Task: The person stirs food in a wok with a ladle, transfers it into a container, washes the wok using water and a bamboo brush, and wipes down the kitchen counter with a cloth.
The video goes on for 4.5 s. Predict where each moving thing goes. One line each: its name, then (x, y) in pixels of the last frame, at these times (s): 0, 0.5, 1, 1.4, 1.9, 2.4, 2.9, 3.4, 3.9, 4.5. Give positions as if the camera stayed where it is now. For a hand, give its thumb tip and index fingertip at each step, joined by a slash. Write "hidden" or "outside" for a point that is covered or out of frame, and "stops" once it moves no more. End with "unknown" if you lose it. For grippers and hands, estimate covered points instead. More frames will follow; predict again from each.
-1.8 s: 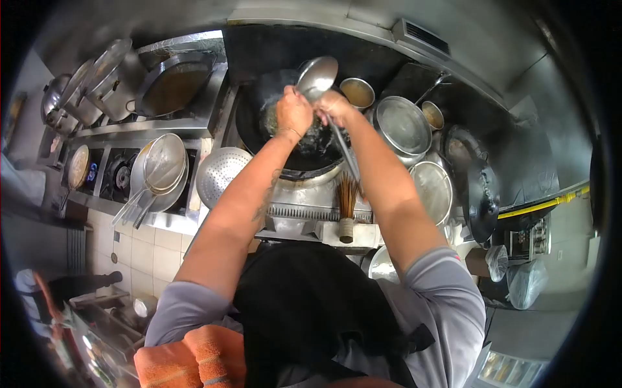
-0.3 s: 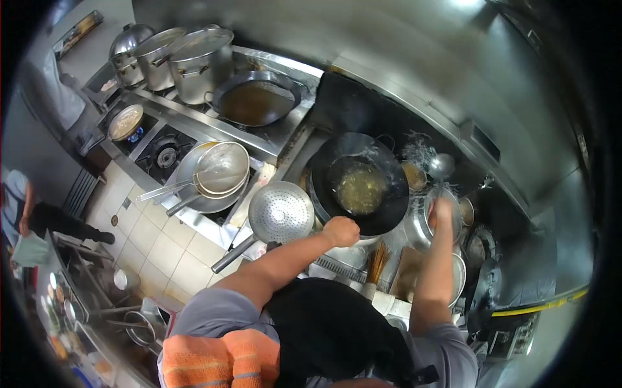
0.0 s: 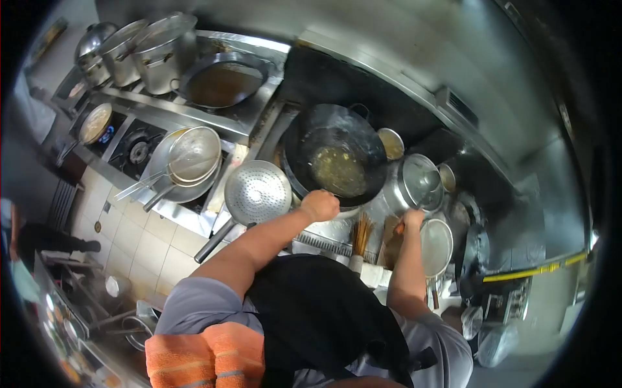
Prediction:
long steel ladle: (422, 196) (425, 209) (409, 227) (387, 241) (381, 251) stops
bamboo wok brush: (361, 241) (361, 241) (361, 241) (361, 241) (387, 225) (316, 162) (330, 173) (357, 155) (342, 170) (372, 186)
left hand: (336, 206)/(331, 206) (365, 196)/(372, 184) (372, 158)/(375, 157) (342, 202)/(338, 198) (327, 210)/(329, 206) (320, 216)/(330, 206) (313, 221)/(323, 211) (314, 222)/(324, 212) (321, 219)/(331, 199) (333, 208)/(329, 205)
right hand: (415, 207)/(419, 205) (434, 232)/(433, 224) (387, 273)/(404, 255) (359, 263)/(379, 251) (393, 260)/(398, 236) (328, 173)/(331, 166) (336, 179)/(338, 175) (353, 170)/(359, 170) (355, 175)/(356, 178) (379, 188)/(379, 190)

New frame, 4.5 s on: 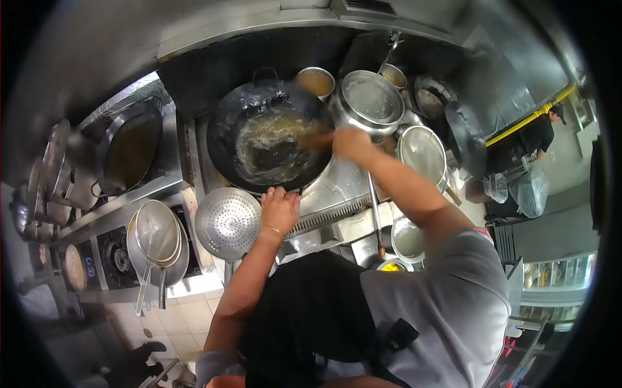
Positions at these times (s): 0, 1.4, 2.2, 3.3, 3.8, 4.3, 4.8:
large black wok: (270, 136) (277, 137) (288, 152) (324, 107) (278, 144) (275, 136) (275, 136)
long steel ladle: (373, 199) (373, 199) (373, 199) (376, 193) (391, 142) (382, 124) (386, 127)
bamboo wok brush: (323, 141) (339, 152) (388, 221) (348, 195) (348, 195) (348, 195) (359, 192)
left hand: (298, 197)/(293, 196) (309, 194)/(297, 198) (336, 215)/(320, 219) (368, 185)/(357, 184) (315, 205)/(301, 211) (352, 208)/(346, 193) (377, 215)/(361, 199)
right hand: (331, 143)/(332, 143) (361, 187)/(366, 169) (399, 248)/(402, 234) (381, 225)/(387, 221) (386, 186)/(399, 169) (386, 137)/(387, 138) (390, 140)/(392, 133)

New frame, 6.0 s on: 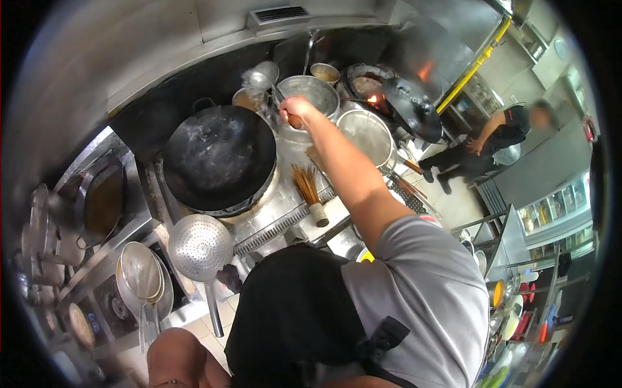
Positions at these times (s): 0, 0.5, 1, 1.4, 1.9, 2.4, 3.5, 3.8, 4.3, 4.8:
long steel ladle: (276, 93) (313, 120) (304, 138) (309, 137) (316, 118) (293, 164) (274, 208) stops
bamboo wok brush: (310, 194) (310, 194) (310, 194) (310, 194) (310, 194) (310, 194) (270, 162) (193, 158) (213, 186) (211, 141)
left hand: outside/(193, 385) (190, 377)/(198, 365) (244, 162)/(240, 148) (247, 165)/(238, 159) (240, 183)/(233, 171) (240, 154)/(240, 152) (247, 202)/(243, 208) (246, 204)/(242, 211) (238, 212)/(240, 211) (132, 280)/(157, 268)
right hand: (282, 106)/(286, 101) (317, 127)/(318, 130) (329, 158)/(322, 147) (328, 178)/(325, 151) (319, 126)/(323, 128) (318, 204)/(310, 178) (300, 181)/(289, 160) (205, 163)/(206, 156) (221, 177)/(219, 171) (224, 150)/(222, 142)

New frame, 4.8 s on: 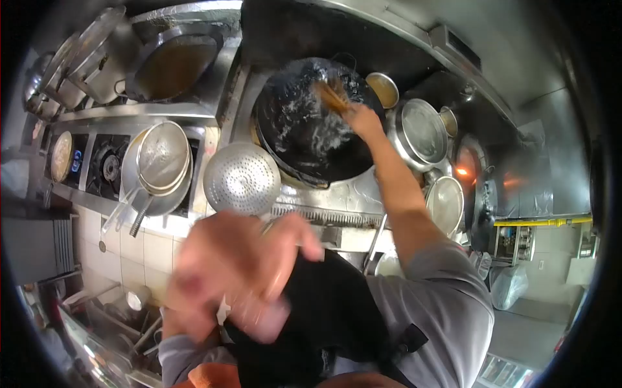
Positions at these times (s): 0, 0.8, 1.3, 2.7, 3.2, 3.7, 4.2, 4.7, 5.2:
large black wok: (318, 120) (318, 120) (318, 120) (318, 120) (318, 120) (318, 120) (318, 120) (322, 119) (325, 136)
bamboo wok brush: (335, 101) (304, 89) (309, 113) (339, 139) (353, 104) (320, 127) (368, 136) (318, 104) (409, 185)
right hand: (342, 120)/(344, 111) (318, 112)/(321, 98) (329, 127)/(328, 119) (355, 138)/(352, 133) (359, 131)/(360, 129) (336, 138)/(338, 129) (370, 155)/(372, 153) (334, 122)/(333, 120) (422, 223)/(427, 207)

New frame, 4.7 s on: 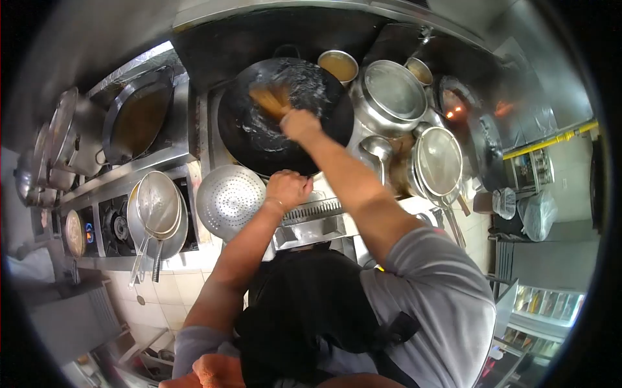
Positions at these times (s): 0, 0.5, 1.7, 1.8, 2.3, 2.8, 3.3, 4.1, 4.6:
large black wok: (285, 117) (289, 134) (301, 115) (293, 124) (290, 122) (289, 117) (287, 115) (289, 117) (280, 109)
long steel ladle: (382, 177) (382, 177) (382, 177) (382, 177) (382, 177) (407, 133) (421, 128) (385, 179) (381, 213)
bamboo wok brush: (275, 105) (388, 151) (371, 190) stops
left hand: (311, 179)/(301, 183) (326, 210)/(309, 211) (349, 195)/(331, 194) (335, 198)/(320, 201) (325, 181)/(312, 188) (322, 178)/(310, 184) (321, 177)/(308, 181) (322, 178)/(309, 182) (256, 233)/(236, 228)
right hand: (292, 117)/(292, 115) (410, 188)/(412, 169) (352, 243)/(350, 241) (349, 243)/(347, 236) (379, 241)/(387, 232) (398, 179)/(414, 162) (409, 159)/(419, 143) (373, 221)/(389, 203) (329, 206)/(334, 181)

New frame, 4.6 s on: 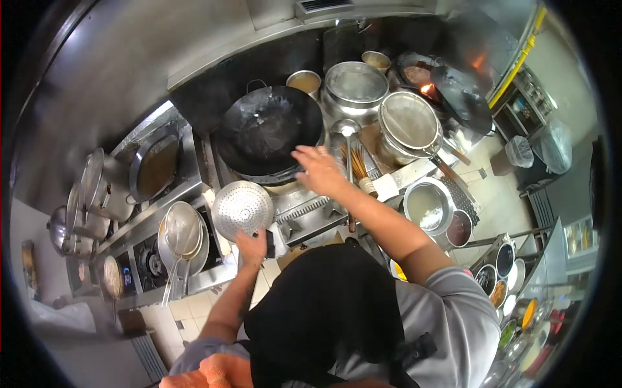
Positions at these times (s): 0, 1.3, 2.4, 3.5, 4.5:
small dark cloth: (263, 242) (290, 279) hidden hidden hidden
left hand: (262, 227)/(246, 227) (289, 254)/(307, 258) unknown
right hand: (301, 173)/(298, 152) (330, 289)/(336, 273) outside outside outside

